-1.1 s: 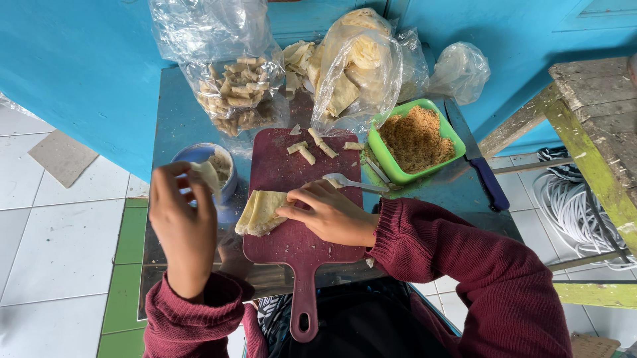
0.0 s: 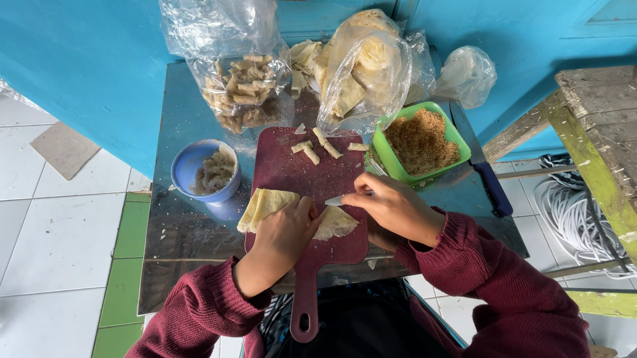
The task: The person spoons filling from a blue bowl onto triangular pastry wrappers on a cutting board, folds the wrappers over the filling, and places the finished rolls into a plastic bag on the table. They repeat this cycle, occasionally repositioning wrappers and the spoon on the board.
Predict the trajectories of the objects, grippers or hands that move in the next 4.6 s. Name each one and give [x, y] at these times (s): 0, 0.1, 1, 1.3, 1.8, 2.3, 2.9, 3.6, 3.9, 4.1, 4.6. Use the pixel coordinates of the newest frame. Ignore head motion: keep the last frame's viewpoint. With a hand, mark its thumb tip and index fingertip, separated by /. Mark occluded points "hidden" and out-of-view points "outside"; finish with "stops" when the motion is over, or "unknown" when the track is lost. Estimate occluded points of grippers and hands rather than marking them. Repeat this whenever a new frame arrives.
triangular pastry wrapper: [334, 223] [336, 223] [335, 222] [336, 224] [336, 222] [335, 222] [334, 222] [334, 222] [334, 222] [321, 226] [326, 220]
white plastic spoon: [344, 200] [347, 201] [346, 195] [346, 206] [347, 197] [343, 192] [349, 181] stops
left hand: [324, 217]/[310, 216] [324, 217]/[309, 216] [324, 224]/[308, 217] [325, 223]/[309, 217] [324, 224]/[309, 216] [324, 222]/[307, 216] [322, 224]/[311, 216] [324, 227]/[311, 216] [323, 229]/[311, 217] [327, 231]/[311, 214] [330, 229]/[312, 212]
right hand: [363, 203]/[346, 200] [362, 206]/[346, 204] [357, 207]/[347, 197] [353, 215]/[339, 206] [361, 208]/[340, 198] [351, 207]/[341, 192] [406, 143]/[403, 139] [412, 149]/[411, 148] [374, 171]/[377, 171] [327, 226]/[329, 222] [336, 227]/[331, 220]

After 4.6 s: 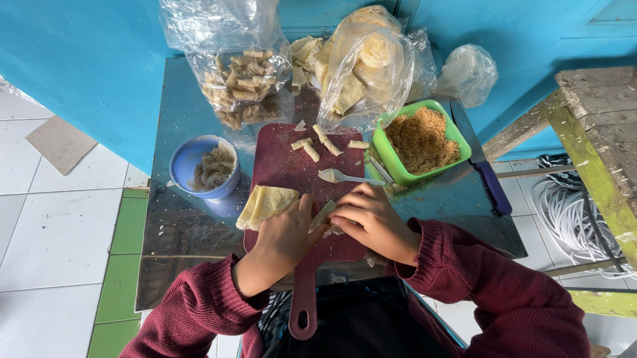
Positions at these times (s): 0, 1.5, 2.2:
right hand: [335, 225]/[331, 217] [352, 221]/[358, 216] [353, 220]/[360, 216]

